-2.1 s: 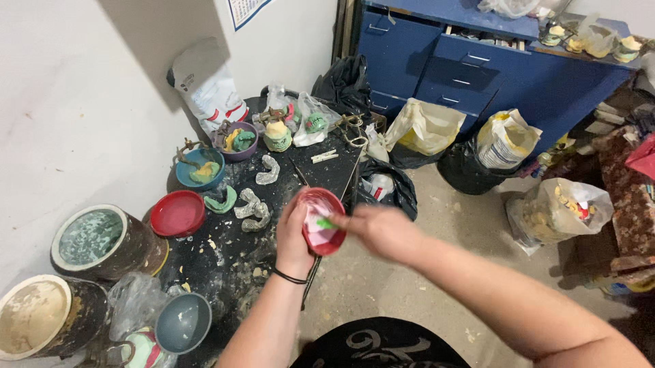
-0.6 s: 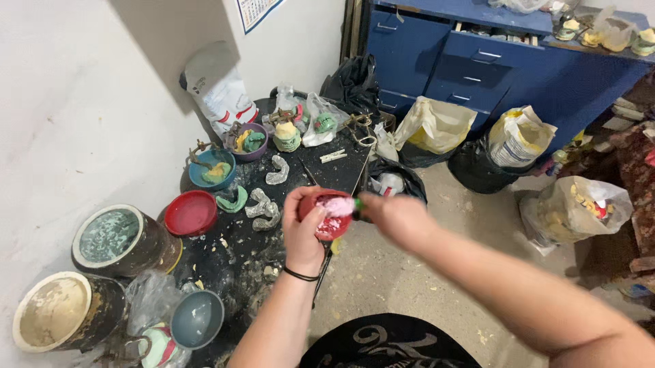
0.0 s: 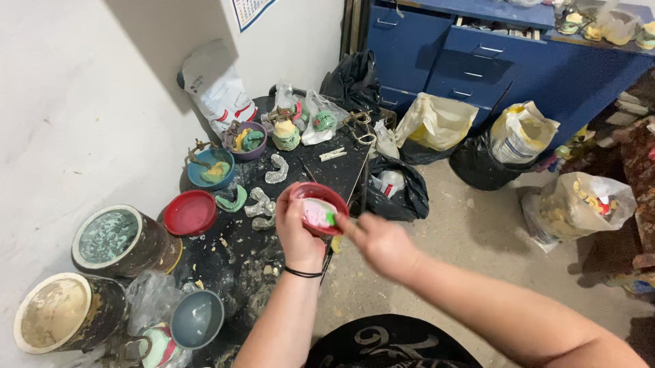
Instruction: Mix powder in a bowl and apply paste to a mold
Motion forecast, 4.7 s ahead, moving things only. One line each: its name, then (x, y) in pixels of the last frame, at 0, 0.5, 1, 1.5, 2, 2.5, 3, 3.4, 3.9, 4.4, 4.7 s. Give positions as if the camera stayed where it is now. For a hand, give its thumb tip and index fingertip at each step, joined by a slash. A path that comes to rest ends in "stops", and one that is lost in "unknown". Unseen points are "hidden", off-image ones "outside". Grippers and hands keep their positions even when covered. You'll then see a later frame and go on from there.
red mixing bowl: (318, 210) (318, 208) (327, 215) (350, 224) (322, 210) (323, 212) (329, 209) (333, 213) (349, 217) (318, 212) (332, 210)
green spatula: (332, 219) (331, 223) (347, 209) (353, 200) (337, 238) (335, 241) (338, 223) (358, 204) (353, 198) (338, 237) (347, 209)
left hand: (300, 196)/(297, 189) (310, 200)/(301, 180) (324, 205)/(317, 182) (333, 205)/(336, 203) (306, 218)/(295, 190) (319, 200)/(306, 185) (324, 204)/(316, 179) (328, 208)/(322, 183) (334, 207)/(328, 196) (303, 207)/(296, 189) (316, 196)/(310, 186)
right hand: (353, 235)/(341, 219) (347, 241)/(334, 221) (363, 207)/(352, 197) (366, 194)/(358, 189) (343, 243)/(337, 253) (346, 262)/(338, 237) (353, 243)/(342, 224) (372, 209)/(361, 195) (368, 193)/(360, 188) (346, 242)/(337, 247) (372, 209)/(356, 197)

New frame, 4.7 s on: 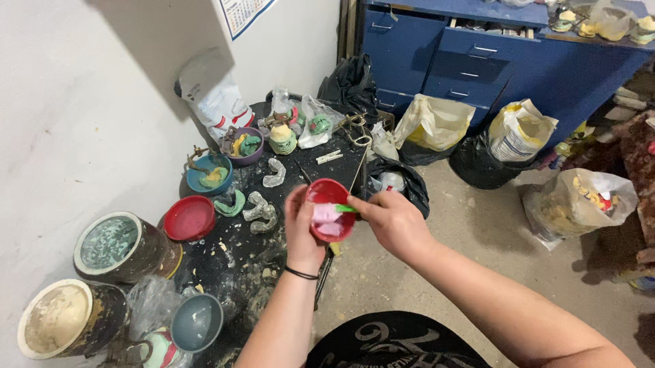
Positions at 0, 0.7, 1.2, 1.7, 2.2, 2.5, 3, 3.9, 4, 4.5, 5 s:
red mixing bowl: (329, 210) (334, 209) (346, 226) (352, 228) (334, 213) (335, 212) (333, 210) (309, 215) (308, 216) (296, 247) (299, 242)
green spatula: (343, 209) (350, 214) (341, 206) (340, 196) (332, 197) (331, 205) (333, 200) (333, 240) (332, 246) (352, 238) (349, 212)
left hand: (312, 196)/(306, 187) (310, 195)/(311, 191) (329, 200)/(331, 189) (328, 204)/(330, 197) (309, 201)/(314, 183) (312, 191)/(321, 180) (317, 191)/(319, 179) (297, 205)/(296, 188) (302, 212)/(297, 193) (282, 249)/(288, 237) (267, 246)/(270, 241)
right hand: (368, 208)/(351, 197) (367, 220)/(361, 221) (359, 202)/(347, 198) (349, 191)/(347, 189) (363, 209)/(353, 198) (361, 216)/(352, 210) (365, 213)/(351, 202) (338, 249)/(333, 242) (339, 256)/(329, 257) (360, 245)/(355, 250) (353, 218)/(348, 221)

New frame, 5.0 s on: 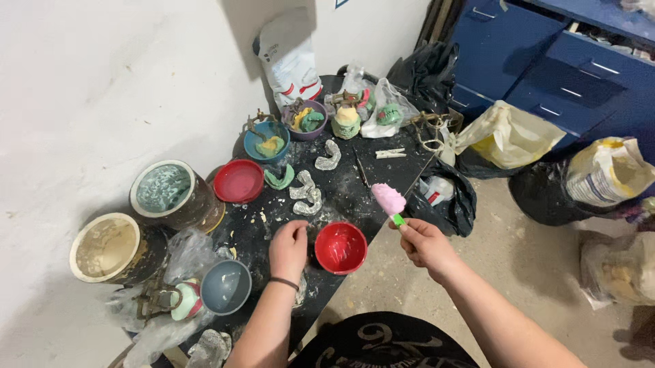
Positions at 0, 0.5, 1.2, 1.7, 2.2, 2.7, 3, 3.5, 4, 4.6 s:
green spatula: (397, 218) (399, 213) (386, 203) (393, 211) (396, 217) (399, 218) (401, 216) (387, 206) (392, 213) (382, 197)
metal dental impression tray: (308, 203) (313, 201) (349, 207) (363, 222) (368, 229) (369, 231) (369, 228) (374, 223) (375, 225) (368, 215)
left hand: (304, 227)/(307, 223) (320, 217)/(310, 210) (339, 214)/(342, 211) (385, 246)/(348, 198) (389, 253)/(361, 195) (385, 255)/(364, 198) (383, 250)/(361, 194) (388, 242)/(361, 189) (380, 240)/(363, 191) (380, 233)/(360, 186)
right hand: (400, 225)/(393, 227) (402, 220)/(396, 224) (365, 213)/(370, 211) (374, 223)/(379, 223) (379, 231)/(385, 230) (383, 231)/(387, 230) (387, 227)/(390, 223) (408, 227)/(405, 196) (399, 238)/(400, 206) (412, 216)/(400, 186)

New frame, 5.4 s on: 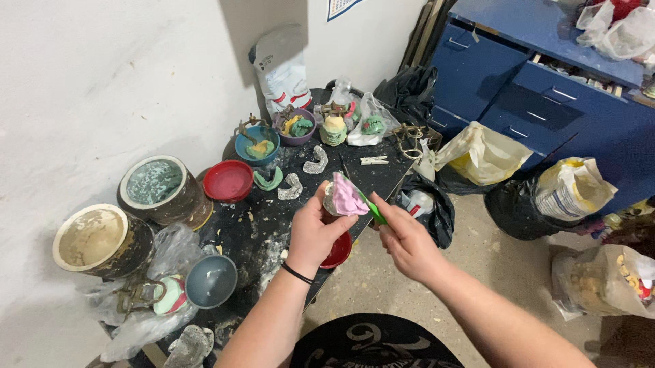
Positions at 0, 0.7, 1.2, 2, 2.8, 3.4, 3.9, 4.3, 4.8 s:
green spatula: (372, 209) (354, 203) (361, 199) (387, 199) (380, 214) (397, 217) (390, 237) (385, 213) (384, 219)
metal dental impression tray: (343, 198) (339, 213) (347, 229) (339, 221) (347, 231) (337, 208) (329, 195) (345, 214) (342, 227)
left hand: (363, 218)/(331, 182) (357, 236)/(337, 183) (359, 257)/(353, 209) (350, 251)/(332, 189) (356, 264)/(347, 201) (350, 233)/(327, 182) (343, 216)/(311, 169) (356, 240)/(335, 185) (352, 260)/(341, 197)
right hand: (383, 227)/(374, 195) (388, 206)/(363, 188) (385, 205)/(371, 189) (417, 203)/(400, 193) (403, 220)/(388, 207) (411, 239)/(405, 217) (393, 256)/(384, 228) (407, 216)/(389, 201) (403, 226)/(391, 210)

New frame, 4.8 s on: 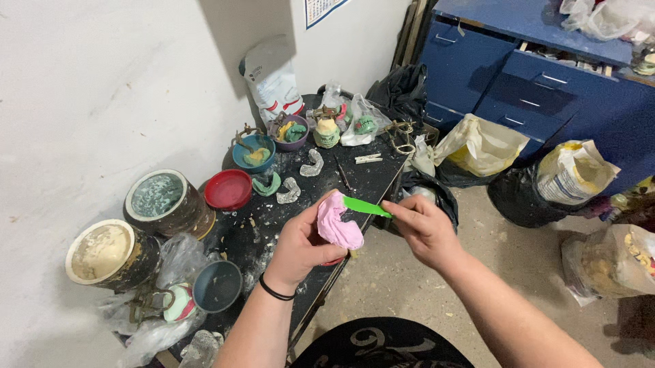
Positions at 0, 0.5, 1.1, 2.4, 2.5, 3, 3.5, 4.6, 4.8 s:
green spatula: (369, 209) (378, 221) (381, 212) (320, 238) (337, 233) (323, 222) (323, 222) (350, 221) (339, 227)
metal dental impression tray: (337, 223) (345, 216) (331, 209) (295, 214) (300, 221) (328, 232) (343, 224) (379, 169) (390, 173)
left hand: (348, 254)/(334, 195) (359, 247)/(343, 196) (347, 231)/(330, 192) (310, 236)/(287, 195) (316, 247)/(292, 199) (339, 272)/(322, 197) (353, 260)/(337, 189) (360, 237)/(351, 194) (333, 248)/(332, 220)
right hand: (397, 218)/(384, 203) (392, 240)/(382, 214) (399, 236)/(391, 211) (343, 241)/(330, 229) (333, 244)/(329, 214) (341, 282)/(361, 177) (356, 268)/(377, 166) (388, 185)/(399, 146) (404, 191)/(409, 153)

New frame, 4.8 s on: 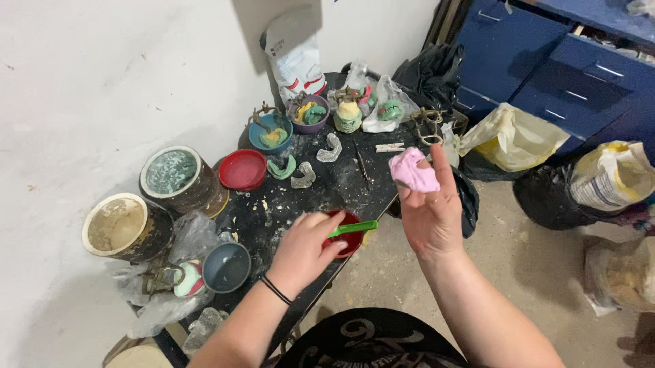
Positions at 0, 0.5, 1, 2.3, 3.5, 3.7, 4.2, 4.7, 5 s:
green spatula: (352, 228) (346, 229) (348, 226) (334, 233) stops
metal dental impression tray: (412, 171) (392, 199) (385, 209) (378, 204) (379, 207) (381, 207) (384, 203) (359, 163) (348, 176)
yellow-green dental cast on metal articulator: (271, 134) (271, 134) (271, 134) (270, 132) (264, 119) (264, 120) (262, 120) (291, 176) (302, 189)
left hand: (343, 243)/(345, 213) (325, 267)/(327, 242) (330, 256)/(323, 248) (280, 115)/(268, 107) (279, 119)/(262, 120) (279, 120)/(262, 122) (252, 101)/(257, 111) (285, 148)/(293, 156) (300, 158)/(320, 164)
right hand: (426, 193)/(436, 151) (400, 218)/(411, 172) (391, 227)/(403, 180) (392, 216)/(392, 177) (393, 224)/(397, 176) (395, 224)/(398, 176) (398, 223)/(403, 174) (363, 209)/(381, 99) (354, 210)/(326, 126)

